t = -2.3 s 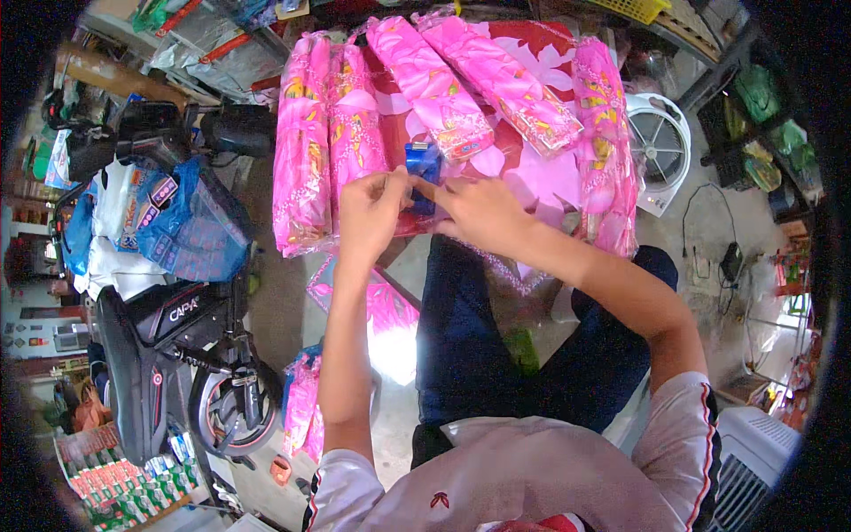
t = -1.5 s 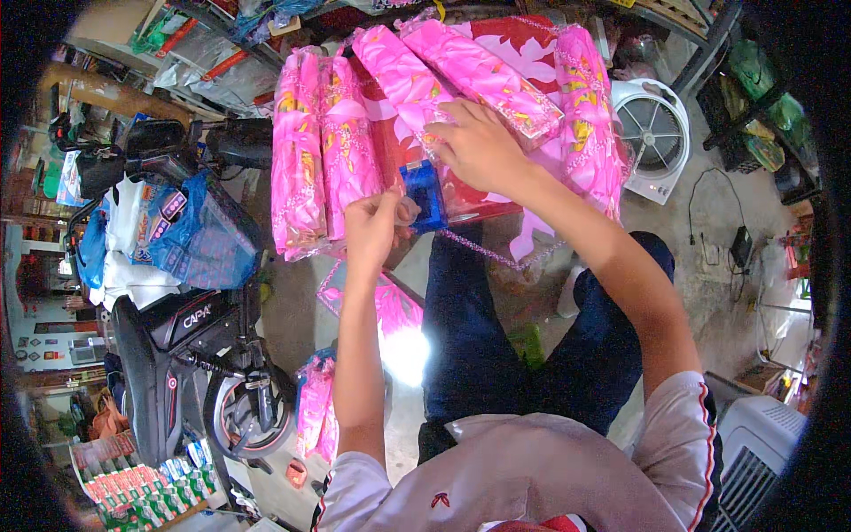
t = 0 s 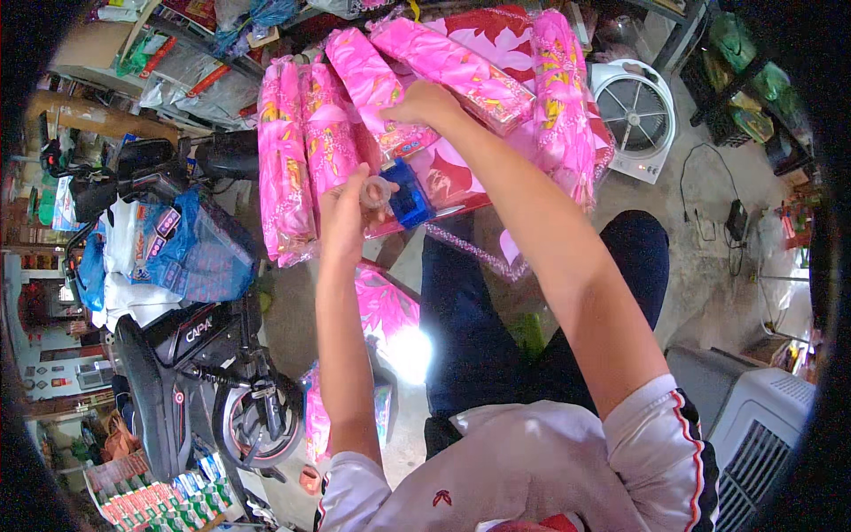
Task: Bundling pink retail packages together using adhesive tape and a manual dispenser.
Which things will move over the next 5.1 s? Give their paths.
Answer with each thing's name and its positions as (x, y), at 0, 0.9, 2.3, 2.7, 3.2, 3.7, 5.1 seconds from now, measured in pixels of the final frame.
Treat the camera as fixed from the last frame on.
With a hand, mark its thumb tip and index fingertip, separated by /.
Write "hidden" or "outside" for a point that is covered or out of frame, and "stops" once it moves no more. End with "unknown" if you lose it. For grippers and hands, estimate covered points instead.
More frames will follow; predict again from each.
pink wrapped retail package: (376, 90) (358, 71) (352, 72) (350, 73) (355, 70) (355, 74) (364, 74)
left hand: (362, 164)/(375, 196) (396, 179)/(392, 200) (402, 180)/(403, 146) (404, 176)/(399, 146) (420, 175)/(413, 165) (424, 170)/(414, 154) (393, 206)/(385, 185)
right hand: (376, 115)/(411, 102) (378, 83)/(383, 67) (381, 125)/(380, 103) (384, 128)/(382, 100) (387, 121)/(387, 98) (384, 121)/(385, 83) (387, 118)/(390, 103)

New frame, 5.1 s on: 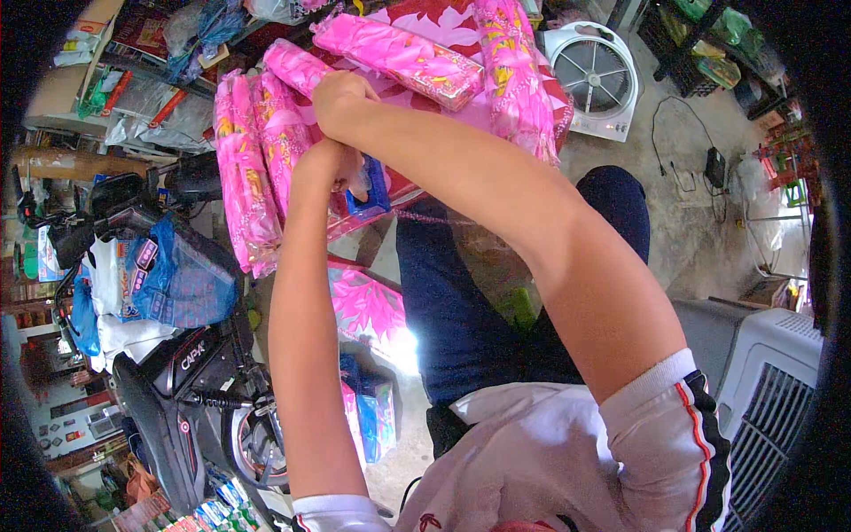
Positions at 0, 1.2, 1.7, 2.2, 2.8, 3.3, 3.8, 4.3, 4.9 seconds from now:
clear tape roll: (354, 184) (335, 182) (331, 189) (339, 199) (351, 214) (348, 207) (350, 201) (353, 191) (344, 181)
left hand: (357, 201)/(346, 181) (349, 180)/(336, 179) (342, 169)/(337, 156) (350, 170)/(349, 175) (351, 187)/(338, 144) (352, 177)/(358, 137) (355, 165)/(368, 134) (365, 158)/(367, 145) (362, 164)/(363, 145)
right hand: (339, 114)/(340, 99) (333, 116)/(334, 103) (335, 113)/(334, 99) (354, 87)/(353, 79) (343, 91)/(342, 85) (343, 93)/(343, 88) (349, 93)/(350, 88) (345, 93)/(347, 87) (349, 99)/(349, 88)

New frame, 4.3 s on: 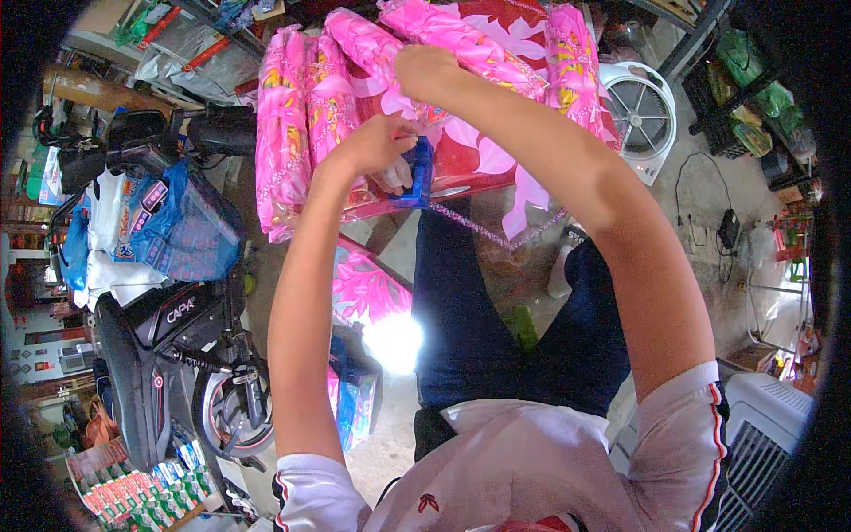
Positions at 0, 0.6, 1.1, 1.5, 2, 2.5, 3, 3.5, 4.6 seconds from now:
pink wrapped retail package: (380, 56) (378, 52) (380, 54) (379, 55) (382, 55) (388, 59) (386, 58) (395, 52) (476, 215)
blue tape dispenser: (415, 173) (406, 174) (404, 177) (402, 176) (403, 178) (407, 175) (404, 175) (406, 157) (406, 157)
clear tape roll: (392, 174) (385, 162) (378, 158) (375, 157) (374, 160) (379, 163) (376, 162) (371, 152) hidden
left hand: (412, 144)/(416, 132) (408, 149)/(412, 131) (407, 155)/(413, 139) (406, 154)/(413, 132) (409, 156)/(412, 137) (416, 155)/(420, 137) (409, 158)/(410, 136) (401, 126)/(392, 124) (441, 313)/(520, 196)
right hand: (406, 75)/(408, 70) (408, 83)/(410, 71) (407, 79)/(407, 71) (413, 80)/(411, 72) (414, 82)/(412, 75) (417, 81)/(417, 71) (407, 87)/(424, 65) (408, 75)/(435, 51) (572, 280)/(512, 272)

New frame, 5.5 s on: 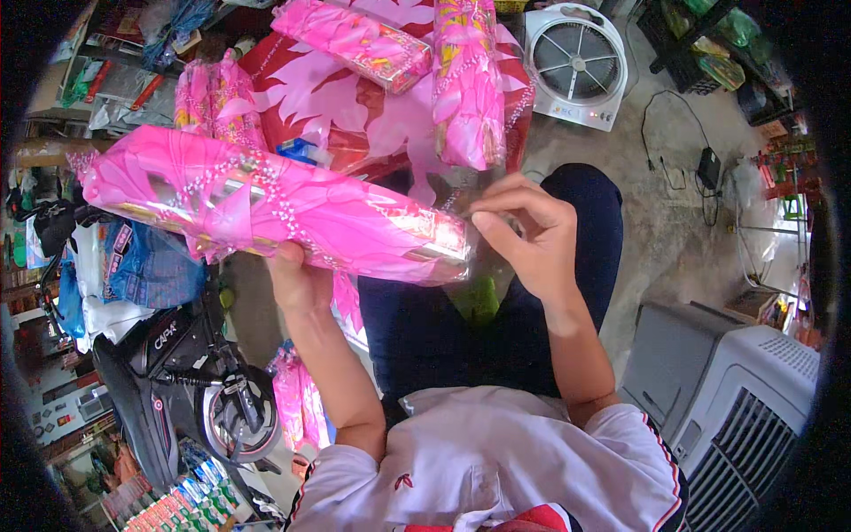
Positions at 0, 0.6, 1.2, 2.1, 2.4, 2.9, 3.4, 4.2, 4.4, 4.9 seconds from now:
pink wrapped retail package: (279, 202) (276, 208) (267, 205) (264, 230) (230, 251) (230, 268) (266, 131) (304, 83) stops
blue tape dispenser: (303, 153) (303, 153) (303, 153) (303, 153) (303, 153) (298, 171) (340, 88) (326, 143) (328, 180) (323, 193)
clear tape roll: hidden hidden hidden hidden hidden hidden hidden hidden (374, 144) (393, 160)
left hand: (276, 253)/(278, 193) (272, 233)/(261, 197) (288, 232)/(278, 193) (288, 272)/(267, 251) (251, 292)/(230, 274) (246, 303)/(229, 283) (263, 131)/(252, 130) (321, 155)/(343, 127) (325, 192)/(336, 158) (322, 199)/(304, 186)
right hand: (473, 227)/(472, 206) (454, 250)/(456, 244) (458, 239)/(464, 223) (384, 331)/(378, 284) (367, 300)/(359, 256) (316, 202)/(282, 132) (355, 133)/(323, 32) (357, 166)/(360, 15) (382, 163)/(382, 126) (392, 196)/(400, 177)

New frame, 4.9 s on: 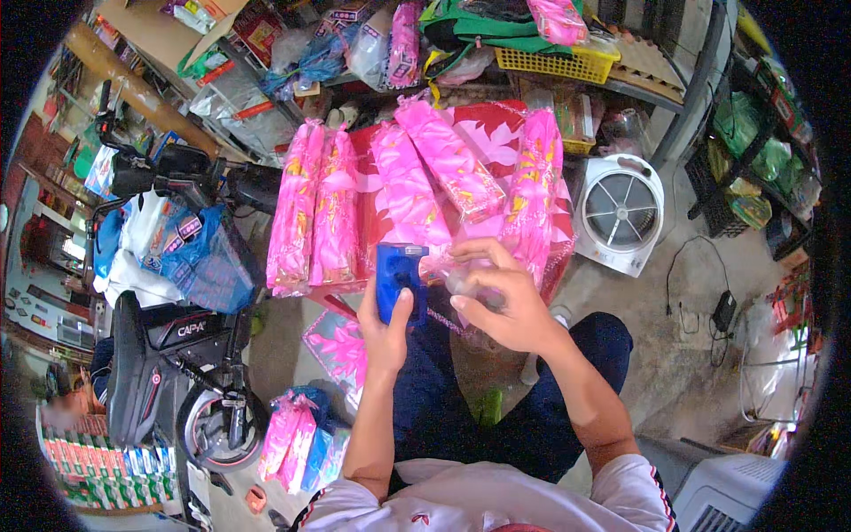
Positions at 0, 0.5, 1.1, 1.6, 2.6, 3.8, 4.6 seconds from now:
blue tape dispenser: (400, 282) (416, 312) (374, 261) (397, 244) (396, 253) stops
clear tape roll: (464, 279) (493, 290) (529, 252) (509, 259) (472, 300) (455, 330) (467, 335)
left hand: (401, 287)/(387, 271) (410, 308)/(407, 304) (369, 253)/(360, 256) (399, 254)/(398, 249) (407, 275)/(413, 293) (404, 300)/(405, 321) (441, 330)/(444, 333)
right hand: (457, 304)/(465, 292) (494, 309)/(499, 296) (528, 265)/(531, 260) (527, 265)/(515, 278) (478, 321)/(481, 311) (459, 354)/(473, 341) (475, 355)/(484, 352)

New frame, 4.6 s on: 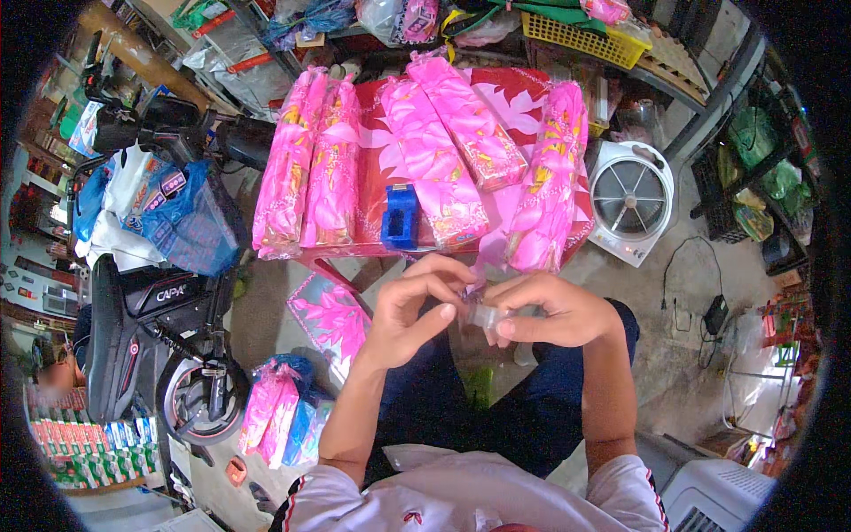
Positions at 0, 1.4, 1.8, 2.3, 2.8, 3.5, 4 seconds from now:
clear tape roll: (487, 317) (470, 284) (468, 286) (477, 293) (474, 261) stops
left hand: (458, 310)/(459, 313) (419, 302)/(415, 295) (437, 333)/(434, 325) (401, 285)/(399, 283) (470, 331)/(471, 324) (484, 334)/(493, 319) (475, 334)/(484, 318)
right hand: (497, 341)/(503, 337) (479, 307)/(491, 299) (471, 308)/(484, 300) (480, 321)/(490, 313) (514, 231)/(472, 268) (504, 241)/(471, 249) (503, 243)/(469, 254)

